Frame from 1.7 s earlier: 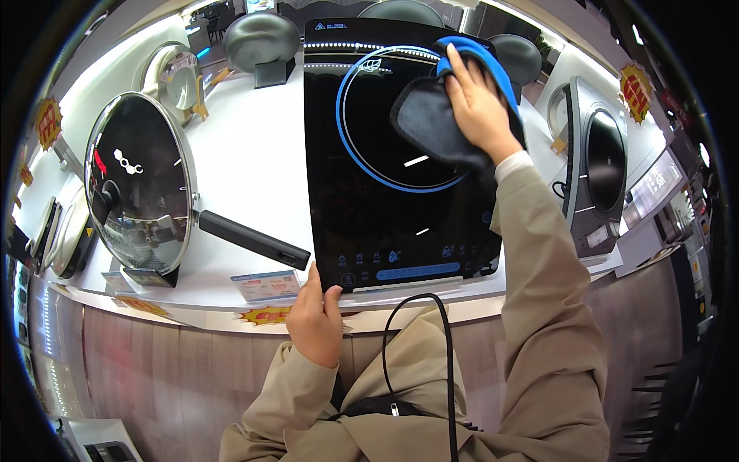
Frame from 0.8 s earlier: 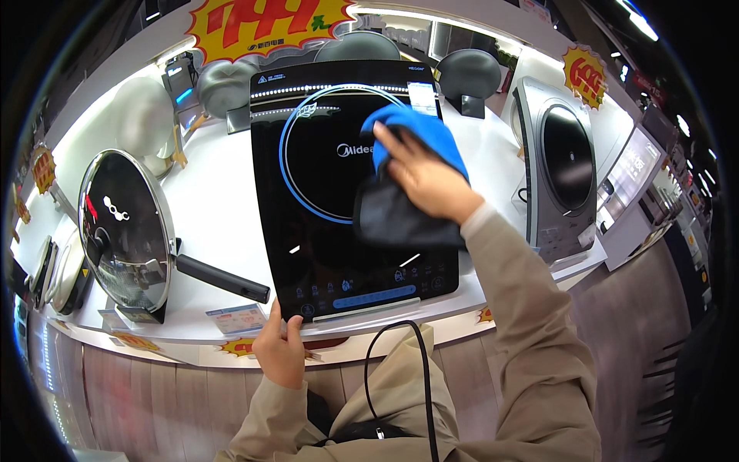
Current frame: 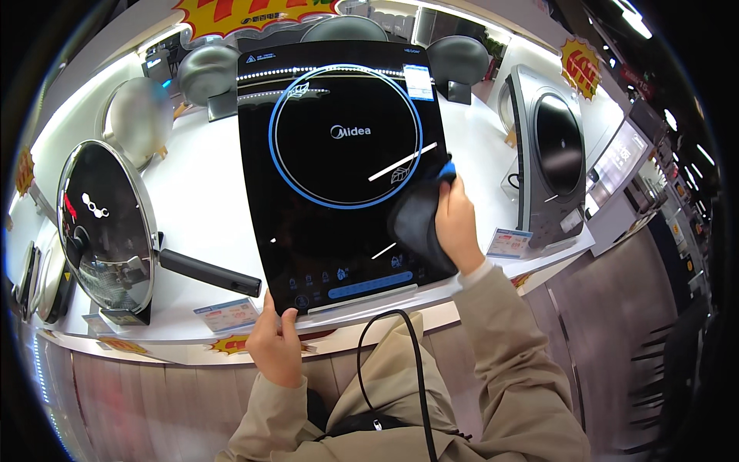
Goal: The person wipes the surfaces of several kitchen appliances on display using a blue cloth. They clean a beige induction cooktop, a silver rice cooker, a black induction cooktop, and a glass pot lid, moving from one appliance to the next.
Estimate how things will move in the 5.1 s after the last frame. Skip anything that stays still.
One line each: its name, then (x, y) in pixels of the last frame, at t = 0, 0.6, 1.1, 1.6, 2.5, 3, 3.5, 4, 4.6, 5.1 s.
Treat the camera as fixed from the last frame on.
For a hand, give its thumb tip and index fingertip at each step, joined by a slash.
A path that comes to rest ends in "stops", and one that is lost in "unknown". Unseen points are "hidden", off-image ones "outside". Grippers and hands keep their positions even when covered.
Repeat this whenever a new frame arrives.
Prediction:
blue and gray cleaning cloth: (420, 219) (404, 89) (431, 250) (377, 119) (358, 79) (392, 87) (442, 163) (419, 173) (326, 100) (320, 114)
left hand: (291, 312)/(269, 290) (291, 310)/(269, 287) (296, 312)/(273, 290) (301, 307)/(278, 286) (289, 309)/(269, 286) (292, 313)/(272, 290) (322, 306)/(299, 283) (318, 300)/(293, 279) (298, 306)/(275, 288) (295, 308)/(275, 287)
right hand: (443, 183)/(446, 170) (416, 54)/(426, 61) (445, 222)/(459, 196) (338, 105)/(349, 71) (322, 51)/(338, 42) (411, 56)/(430, 74) (457, 134)/(467, 139) (401, 178)/(416, 163) (233, 122)/(246, 92) (229, 153)/(239, 124)

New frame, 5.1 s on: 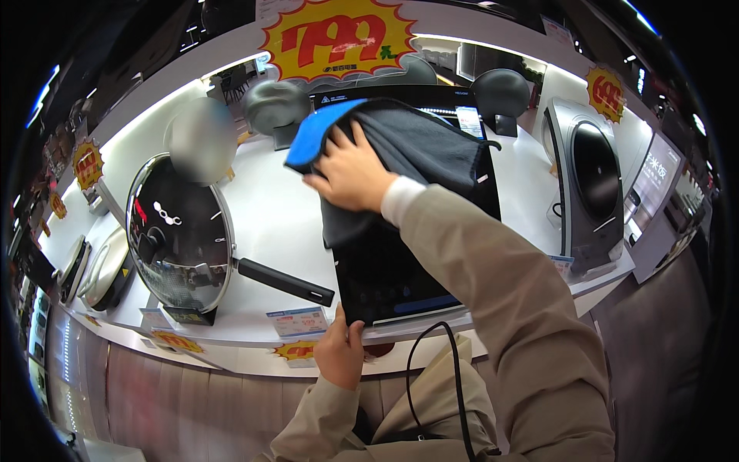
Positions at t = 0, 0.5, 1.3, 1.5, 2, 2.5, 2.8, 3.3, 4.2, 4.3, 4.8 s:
blue and gray cleaning cloth: (387, 150) (445, 117) (474, 234) (478, 258) (477, 258) (466, 260) (452, 206) (448, 245) (391, 140) (413, 124) (472, 180)
right hand: (307, 179)/(315, 155) (425, 96)/(437, 83) (484, 202)/(498, 207) (491, 229)/(501, 227) (463, 256)/(477, 236) (429, 298)/(437, 270) (417, 214)/(429, 173) (427, 270)/(439, 234) (352, 133)/(346, 109) (392, 101)/(391, 77) (484, 151)/(493, 160)

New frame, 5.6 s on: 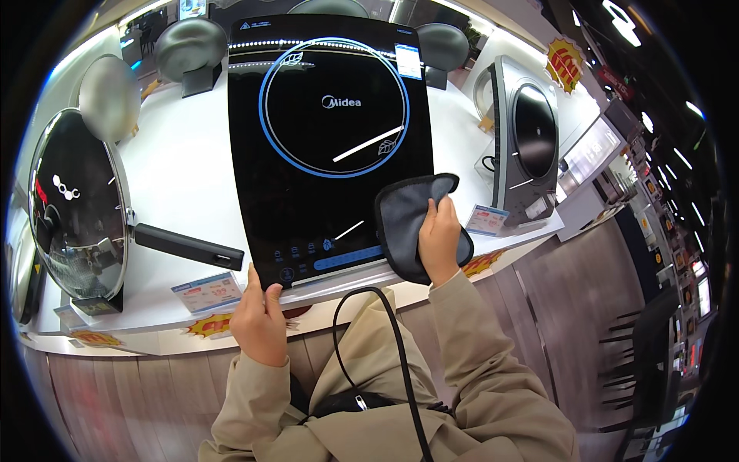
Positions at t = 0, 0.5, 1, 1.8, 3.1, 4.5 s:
blue and gray cleaning cloth: (416, 225) (470, 141) (387, 149) (335, 94) (399, 125) (387, 185)
right hand: (427, 203)/(434, 196) (508, 88)/(502, 90) (381, 130)/(382, 89) (310, 54)/(311, 13) (402, 93)/(427, 73) (390, 194)/(409, 157)

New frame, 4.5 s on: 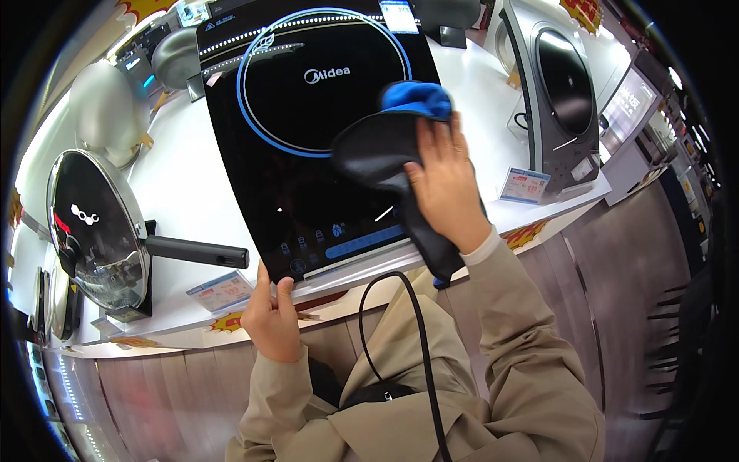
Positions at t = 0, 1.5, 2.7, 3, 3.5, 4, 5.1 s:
blue and gray cleaning cloth: (402, 156) (405, 230) (436, 197) (430, 161) (392, 207) (290, 258) (392, 237)
left hand: (286, 282)/(261, 260) (293, 283)/(257, 262) (298, 283)/(259, 263) (303, 280)/(263, 260) (308, 278)/(267, 255) (296, 287)/(281, 272) (295, 280)/(257, 261)
right hand: (407, 165)/(422, 121) (435, 238)/(413, 226) (444, 217)/(463, 177) (434, 187)/(456, 146) (417, 224)/(406, 187) (314, 292)/(298, 251) (415, 250)/(406, 230)

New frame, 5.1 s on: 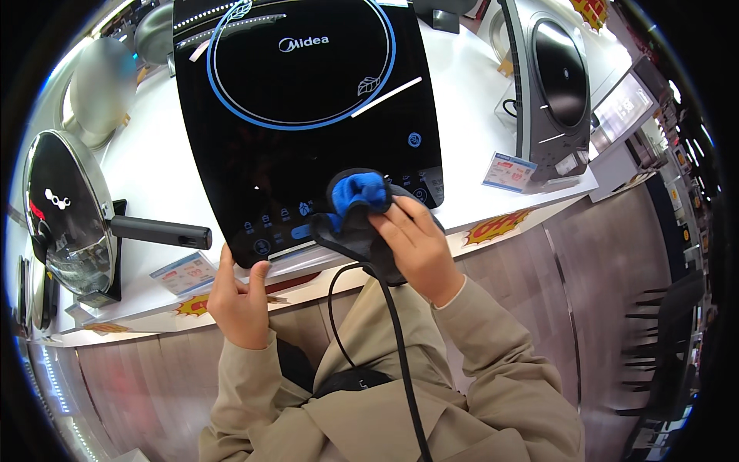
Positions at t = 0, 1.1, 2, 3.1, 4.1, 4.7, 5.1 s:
blue and gray cleaning cloth: (364, 219) (290, 242) (243, 94) (401, 153) (247, 110) (285, 167) (280, 195)
left hand: (262, 263)/(224, 242) (269, 265)/(237, 240) (273, 262)/(236, 239) (271, 262)/(232, 242) (280, 260)/(243, 239) (280, 261)/(229, 256) (277, 265)/(231, 261)
right hand: (388, 234)/(379, 212) (325, 257)/(303, 233) (210, 92)/(200, 42) (389, 168)/(423, 115) (202, 154)/(204, 135) (243, 230)/(224, 211) (255, 263)/(204, 209)

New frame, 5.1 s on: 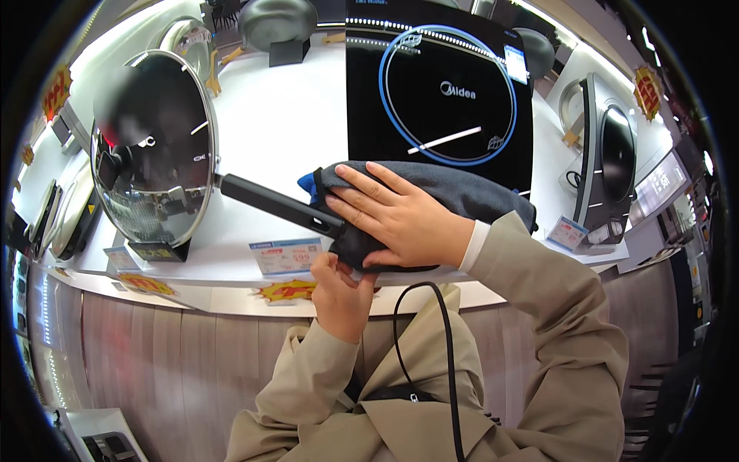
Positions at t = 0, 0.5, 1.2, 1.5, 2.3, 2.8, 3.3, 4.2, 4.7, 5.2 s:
blue and gray cleaning cloth: (410, 208) (383, 66) (505, 172) (504, 207) (391, 149) (511, 210) (499, 146) (493, 221) (507, 239) (390, 233)
left hand: (371, 270)/(334, 254) (374, 267)/(348, 248) (371, 266)/(348, 250) (368, 264)/(345, 252) (370, 265)/(348, 247) (369, 266)/(347, 251) (373, 264)/(349, 247) (373, 263)/(352, 248) (372, 263)/(350, 249) (361, 265)/(346, 246)
right hand: (364, 261)/(333, 198) (347, 51)/(357, 10) (515, 118)/(523, 129) (515, 180)/(521, 180) (389, 185)/(385, 141) (511, 215)/(523, 183) (499, 195)/(493, 155) (505, 274)/(495, 248) (509, 274)/(518, 231) (383, 289)/(369, 262)

